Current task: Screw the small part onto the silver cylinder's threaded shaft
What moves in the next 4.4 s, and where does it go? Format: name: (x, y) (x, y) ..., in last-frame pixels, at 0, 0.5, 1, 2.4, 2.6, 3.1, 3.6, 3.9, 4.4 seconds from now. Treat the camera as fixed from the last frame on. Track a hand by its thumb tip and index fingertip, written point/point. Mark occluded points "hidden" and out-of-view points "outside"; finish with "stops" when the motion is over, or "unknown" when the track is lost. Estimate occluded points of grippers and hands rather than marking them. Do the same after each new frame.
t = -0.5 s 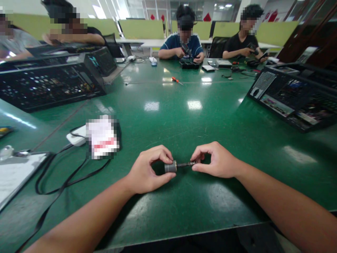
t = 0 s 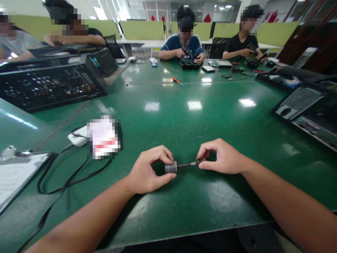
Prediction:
silver cylinder with threaded shaft: (174, 167) (165, 132) (172, 107) (180, 119) (183, 142) (181, 171) (182, 172) (183, 174) (181, 171)
small dark coil spring: (201, 162) (203, 129) (185, 105) (186, 118) (190, 141) (189, 171) (191, 170) (192, 173) (193, 170)
left hand: (175, 174)/(169, 169) (167, 138)/(160, 131) (173, 108)/(170, 105) (183, 124)/(178, 116) (186, 149)/(178, 140) (182, 179)/(176, 171) (182, 180)/(178, 173) (184, 182)/(179, 175) (181, 179)/(176, 173)
right hand: (198, 167)/(198, 163) (202, 130)/(203, 126) (186, 107)/(188, 103) (191, 103)/(190, 110) (195, 115)/(192, 122) (193, 180)/(189, 169) (191, 177)/(190, 174) (191, 180)/(191, 176) (194, 177)/(194, 174)

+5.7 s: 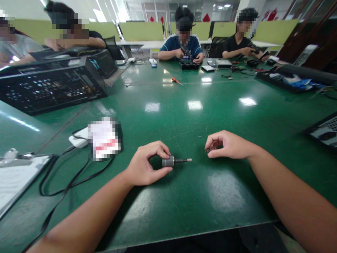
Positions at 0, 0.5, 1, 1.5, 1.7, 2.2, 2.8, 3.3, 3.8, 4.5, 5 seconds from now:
silver cylinder with threaded shaft: (172, 162) (163, 104) (171, 106) (174, 108) (176, 110) (179, 115) (180, 173) (180, 176) (179, 176) (175, 176) (172, 173)
small dark coil spring: (210, 150) (194, 122) (184, 104) (183, 107) (180, 110) (184, 114) (188, 172) (190, 175) (191, 175) (195, 175) (199, 174)
left hand: (171, 170)/(167, 164) (165, 105)/(160, 103) (172, 106)/(168, 102) (176, 109)/(172, 104) (178, 113)/(174, 106) (181, 120)/(175, 113) (182, 182)/(177, 173) (182, 186)/(176, 177) (181, 185)/(175, 177) (177, 184)/(172, 175) (174, 180)/(169, 171)
right hand: (207, 160)/(207, 154) (210, 99)/(213, 100) (186, 102)/(187, 99) (183, 104)/(184, 101) (178, 107)/(179, 103) (199, 104)/(198, 109) (198, 160)/(194, 159) (193, 183)/(193, 179) (191, 182)/(193, 179) (196, 181)/(200, 179) (199, 179)/(202, 177)

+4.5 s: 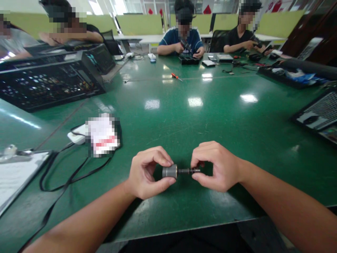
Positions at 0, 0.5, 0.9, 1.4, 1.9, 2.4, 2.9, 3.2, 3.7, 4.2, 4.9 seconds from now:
silver cylinder with threaded shaft: (174, 171) (170, 168) (164, 164) (162, 114) (172, 102) (173, 104) (174, 105) (177, 106) (182, 134) (178, 158) (184, 165)
small dark coil spring: (194, 171) (198, 169) (203, 169) (194, 134) (190, 114) (187, 103) (185, 104) (181, 106) (188, 132) (185, 158) (193, 163)
left hand: (175, 179)/(170, 171) (172, 176)/(167, 167) (162, 169)/(160, 159) (162, 114)/(157, 111) (173, 102)/(169, 99) (175, 104)/(170, 100) (175, 105)/(171, 100) (178, 108)/(174, 102) (184, 143)/(175, 133) (179, 163)/(173, 163) (184, 171)/(183, 165)
right hand: (195, 176)/(198, 174) (197, 175)/(201, 173) (204, 175)/(209, 174) (200, 108)/(199, 114) (194, 98)/(196, 96) (186, 102)/(187, 99) (185, 101)/(187, 100) (179, 103)/(181, 104) (196, 118)/(195, 116) (194, 163)/(187, 143) (191, 170)/(191, 166)

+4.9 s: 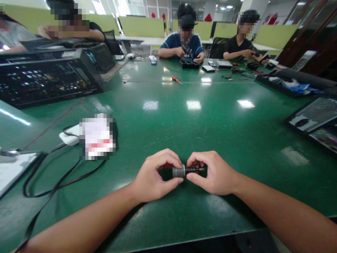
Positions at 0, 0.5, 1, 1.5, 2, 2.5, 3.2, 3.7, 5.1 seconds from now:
silver cylinder with threaded shaft: (182, 171) (182, 171) (181, 172) (181, 172) (181, 171) (181, 171) (175, 170) (156, 116) (176, 110)
small dark coil spring: (191, 170) (192, 169) (194, 170) (197, 169) (199, 169) (200, 168) (206, 166) (207, 116) (180, 110)
left hand: (182, 178)/(182, 172) (182, 179)/(181, 171) (181, 178)/(179, 174) (181, 178)/(177, 174) (181, 177)/(178, 174) (181, 178)/(178, 174) (174, 178)/(171, 171) (157, 117)/(153, 115) (176, 114)/(174, 106)
right hand: (189, 177)/(190, 173) (191, 175)/(192, 173) (193, 175)/(194, 173) (196, 175)/(196, 172) (199, 175)/(199, 172) (199, 173)/(200, 171) (206, 171)/(208, 169) (206, 119)/(207, 116) (176, 105)/(180, 108)

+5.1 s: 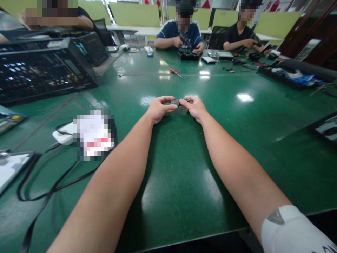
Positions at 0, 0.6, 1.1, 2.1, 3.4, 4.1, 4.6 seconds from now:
silver cylinder with threaded shaft: (176, 104) (182, 141) (187, 168) (189, 171) (186, 168) (182, 165) (172, 170)
small dark coil spring: (181, 104) (189, 140) (196, 168) (197, 169) (203, 165) (204, 165) (205, 167)
left hand: (177, 108)/(174, 100) (184, 149)/(178, 138) (189, 179)/(180, 173) (188, 180)/(183, 174) (186, 175)/(179, 171) (182, 173)/(176, 168) (173, 178)/(167, 169)
right hand: (176, 99)/(181, 102) (196, 121)/(196, 114) (203, 177)/(197, 168) (198, 174)/(197, 170) (202, 170)/(203, 168) (203, 170)/(203, 167) (205, 173)/(204, 169)

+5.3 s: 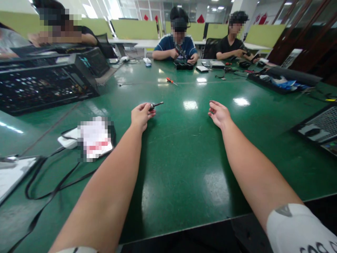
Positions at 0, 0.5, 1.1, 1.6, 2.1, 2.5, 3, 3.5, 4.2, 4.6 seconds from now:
silver cylinder with threaded shaft: (153, 106) (165, 110) (168, 111) (171, 113) (174, 146) (174, 160) (178, 167) stops
small dark coil spring: (184, 125) (179, 108) (176, 111) (176, 113) (180, 145) (182, 159) (187, 165) (187, 166) (189, 166) (191, 165)
left hand: (152, 102)/(150, 105) (165, 110)/(162, 106) (169, 113)/(166, 108) (172, 118)/(169, 111) (176, 151)/(169, 143) (176, 167)/(169, 157) (180, 175)/(173, 167) (180, 177)/(173, 168) (178, 176)/(172, 167) (177, 175)/(171, 166)
right hand: (206, 103)/(209, 103) (178, 107)/(179, 105) (176, 110)/(178, 107) (183, 101)/(180, 109) (190, 135)/(190, 127) (194, 160)/(186, 149) (189, 171)/(188, 166) (190, 172)/(189, 169) (192, 171)/(192, 168) (194, 170)/(193, 167)

